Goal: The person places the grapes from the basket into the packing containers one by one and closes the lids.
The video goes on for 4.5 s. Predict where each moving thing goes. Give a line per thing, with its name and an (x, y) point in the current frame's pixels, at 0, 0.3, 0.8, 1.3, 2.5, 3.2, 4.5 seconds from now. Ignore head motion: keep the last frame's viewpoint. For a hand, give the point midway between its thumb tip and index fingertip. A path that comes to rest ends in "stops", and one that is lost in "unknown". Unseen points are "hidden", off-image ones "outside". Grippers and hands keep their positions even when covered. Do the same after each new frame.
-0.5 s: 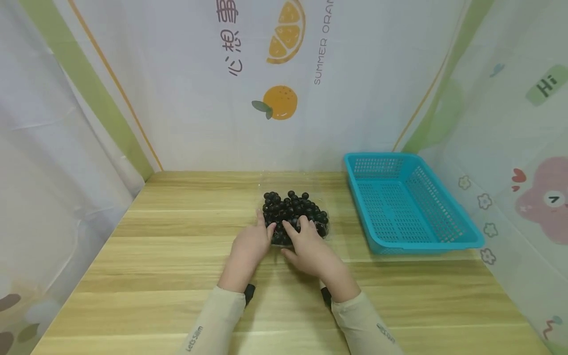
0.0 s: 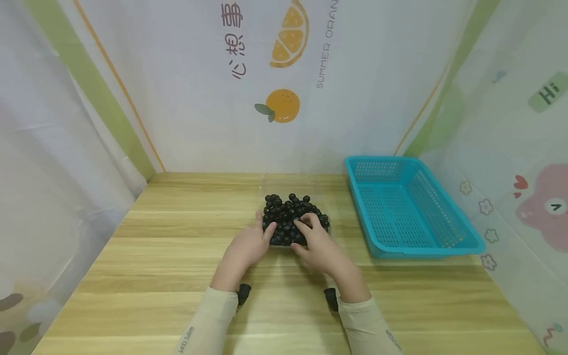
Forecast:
left hand: (263, 218) (265, 223) (267, 224) (266, 225) (270, 194) (262, 203) (256, 202)
right hand: (288, 232) (295, 229) (292, 231) (291, 235) (317, 207) unknown

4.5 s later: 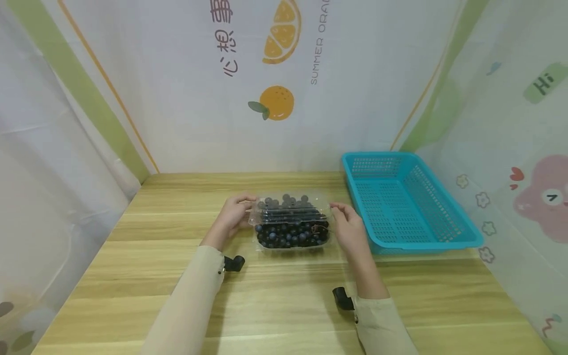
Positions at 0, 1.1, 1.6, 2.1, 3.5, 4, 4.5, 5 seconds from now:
bunch of dark grapes: (291, 224) (289, 228) (288, 226) (288, 227) (288, 202) (288, 199) (288, 199) hidden
clear plastic clamshell container: (291, 223) (291, 229) (290, 227) (289, 227) (289, 204) (289, 201) (288, 202) hidden
left hand: (252, 201) (257, 252) (254, 253) (255, 253) (257, 226) (256, 222) (256, 221) unknown
right hand: (330, 204) (325, 237) (323, 239) (322, 243) (316, 222) stops

